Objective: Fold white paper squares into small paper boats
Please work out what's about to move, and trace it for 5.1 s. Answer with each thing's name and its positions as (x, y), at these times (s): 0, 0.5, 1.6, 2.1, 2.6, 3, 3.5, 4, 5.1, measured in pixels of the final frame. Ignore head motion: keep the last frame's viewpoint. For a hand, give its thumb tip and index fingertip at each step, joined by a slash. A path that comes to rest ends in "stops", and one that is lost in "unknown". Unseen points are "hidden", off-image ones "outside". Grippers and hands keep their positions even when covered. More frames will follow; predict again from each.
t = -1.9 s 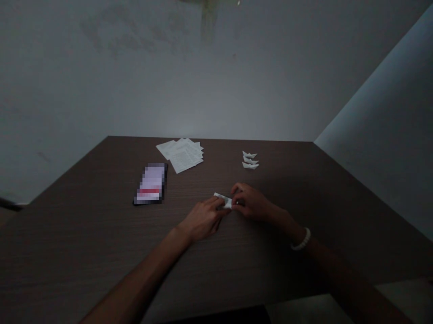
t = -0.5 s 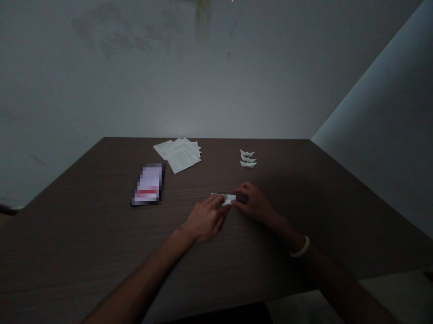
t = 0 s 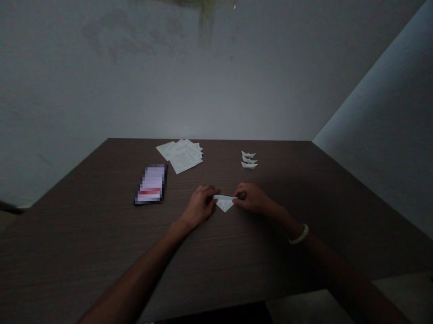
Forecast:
left hand: (216, 199)/(221, 192) (214, 201)/(220, 204) (220, 200)/(219, 202) (219, 198)/(221, 200) (219, 201)/(221, 201) (214, 194)/(215, 195) (216, 200)/(218, 199) (217, 203)/(220, 205) (214, 209)/(216, 215)
right hand: (235, 200)/(234, 199) (238, 200)/(233, 203) (226, 200)/(224, 201) (241, 195)/(237, 194) (229, 201)/(225, 202) (242, 197)/(237, 197) (234, 207)/(232, 208) (228, 208)/(224, 206) (225, 206)/(220, 204)

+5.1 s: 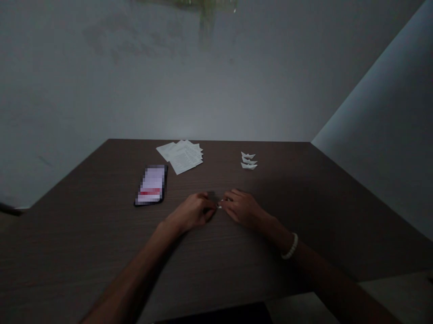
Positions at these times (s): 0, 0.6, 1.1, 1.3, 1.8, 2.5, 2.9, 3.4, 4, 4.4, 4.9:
left hand: (214, 210)/(215, 216) (215, 208)/(217, 213) (219, 209)/(225, 198) (219, 210)/(226, 199) (221, 214)/(228, 202) (221, 213)/(227, 211) (222, 213)/(226, 211) (221, 213)/(225, 212) (221, 212)/(227, 211) (226, 216)/(225, 212) (222, 209)/(226, 204)
right hand: (225, 208)/(219, 206) (225, 206)/(224, 197) (224, 206)/(228, 196) (229, 205)/(231, 197) (228, 205)/(229, 200) (230, 202)/(228, 202) (231, 203)/(229, 205) (232, 205)/(227, 205) (233, 207)/(226, 202) (238, 206)/(233, 202) (232, 206)/(228, 202)

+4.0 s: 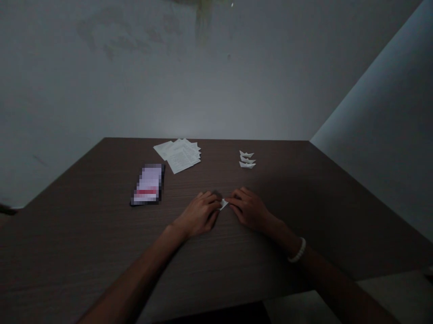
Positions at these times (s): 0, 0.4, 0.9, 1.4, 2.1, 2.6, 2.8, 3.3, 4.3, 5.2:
small folded white paper: (223, 204) (222, 204) (220, 204) (218, 200) (214, 199) (216, 198) (217, 199) (221, 203) stops
left hand: (219, 212)/(224, 210) (223, 215)/(223, 211) (220, 208)/(224, 203) (214, 203)/(219, 198) (211, 197)/(215, 200) (215, 196)/(217, 198) (213, 197)/(218, 196) (215, 203)/(225, 201) (221, 209)/(225, 208) (216, 203)/(217, 205)
right hand: (231, 206)/(224, 201) (236, 205)/(231, 201) (230, 205)/(226, 201) (225, 199)/(223, 201) (218, 201)/(216, 194) (221, 199)/(218, 195) (223, 199)/(219, 193) (228, 202)/(223, 201) (230, 208)/(224, 204) (227, 201)/(227, 203)

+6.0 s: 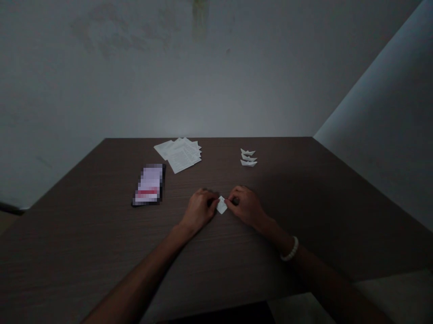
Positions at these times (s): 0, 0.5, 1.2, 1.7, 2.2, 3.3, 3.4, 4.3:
left hand: (218, 200)/(220, 201) (217, 200)/(216, 200) (217, 200)/(215, 199) (217, 202)/(224, 196) (219, 205)/(221, 200) (222, 210)/(223, 213) (223, 209)/(224, 210) (222, 207)/(224, 208)
right hand: (227, 200)/(230, 203) (227, 206)/(220, 207) (236, 209)/(227, 207) (233, 204)/(231, 203) (224, 205)/(227, 205) (232, 207)/(228, 209) (231, 208)/(229, 209) (229, 205)/(230, 205)

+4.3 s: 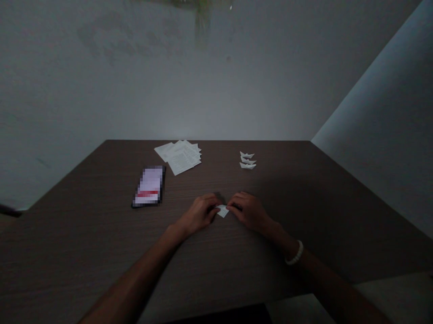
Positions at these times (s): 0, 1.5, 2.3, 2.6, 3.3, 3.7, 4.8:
left hand: (221, 208)/(223, 209) (225, 215)/(221, 219) (221, 210)/(214, 216) (224, 210)/(220, 208) (224, 212)/(220, 208) (225, 213)/(222, 206) (223, 205)/(226, 207)
right hand: (228, 207)/(229, 207) (233, 211)/(225, 210) (236, 214)/(228, 209) (234, 213)/(230, 210) (235, 213)/(223, 206) (242, 216)/(232, 211) (228, 204)/(229, 207)

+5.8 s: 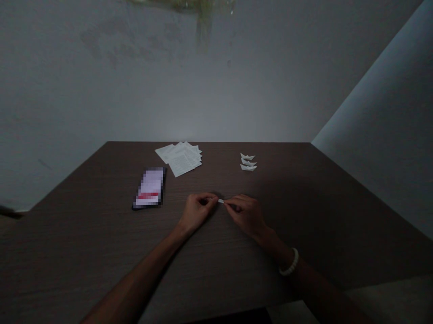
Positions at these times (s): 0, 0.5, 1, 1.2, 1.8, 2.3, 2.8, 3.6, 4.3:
left hand: (218, 198)/(219, 201) (220, 201)/(221, 195) (221, 200)/(222, 197) (221, 200)/(221, 197) (220, 201)/(222, 197) (219, 204)/(223, 199) (221, 204)/(225, 198) (219, 208)/(226, 205) (226, 212)/(228, 214)
right hand: (226, 204)/(223, 204) (225, 204)/(223, 202) (224, 205)/(221, 200) (224, 205)/(220, 200) (224, 205)/(220, 201) (223, 207)/(220, 194) (224, 208)/(220, 196) (227, 205)/(222, 204) (230, 211)/(225, 210)

